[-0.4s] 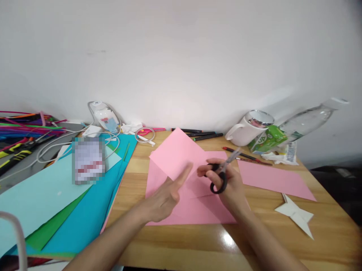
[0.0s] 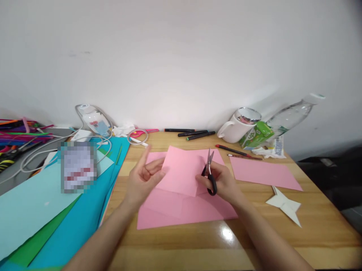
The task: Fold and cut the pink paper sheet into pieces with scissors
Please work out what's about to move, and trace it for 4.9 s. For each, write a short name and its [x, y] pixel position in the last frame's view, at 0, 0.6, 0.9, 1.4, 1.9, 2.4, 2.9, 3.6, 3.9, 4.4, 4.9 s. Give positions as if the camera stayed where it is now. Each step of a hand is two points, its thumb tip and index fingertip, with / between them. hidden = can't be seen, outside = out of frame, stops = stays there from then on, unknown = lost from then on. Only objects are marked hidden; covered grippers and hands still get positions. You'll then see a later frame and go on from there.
black-handled scissors: [209, 174] [215, 171] [200, 185] [199, 185] [198, 184] [198, 183] [199, 183] [199, 183] [214, 171] [201, 178] [202, 186]
pink paper square: [184, 170] [174, 164] [162, 157] [165, 160] [165, 159] [165, 157] [164, 156] [166, 157] [172, 163] [168, 163] [174, 167]
left hand: [168, 176]/[158, 150] [176, 176]/[179, 178] [169, 171]/[171, 173] [168, 173]/[172, 175] [169, 172]/[170, 179] [170, 171]/[171, 174] [170, 171]/[171, 175] [172, 172]/[172, 179] [174, 176]/[178, 181] [169, 171]/[172, 170] [172, 174]/[173, 175]
right hand: [195, 179]/[205, 180] [198, 173]/[199, 163] [199, 202]/[189, 184] [197, 200]/[190, 187] [193, 198]/[191, 186] [190, 198]/[191, 189] [194, 195]/[191, 187] [191, 198]/[192, 189] [196, 175]/[201, 167] [191, 183]/[192, 182] [189, 193]/[192, 188]

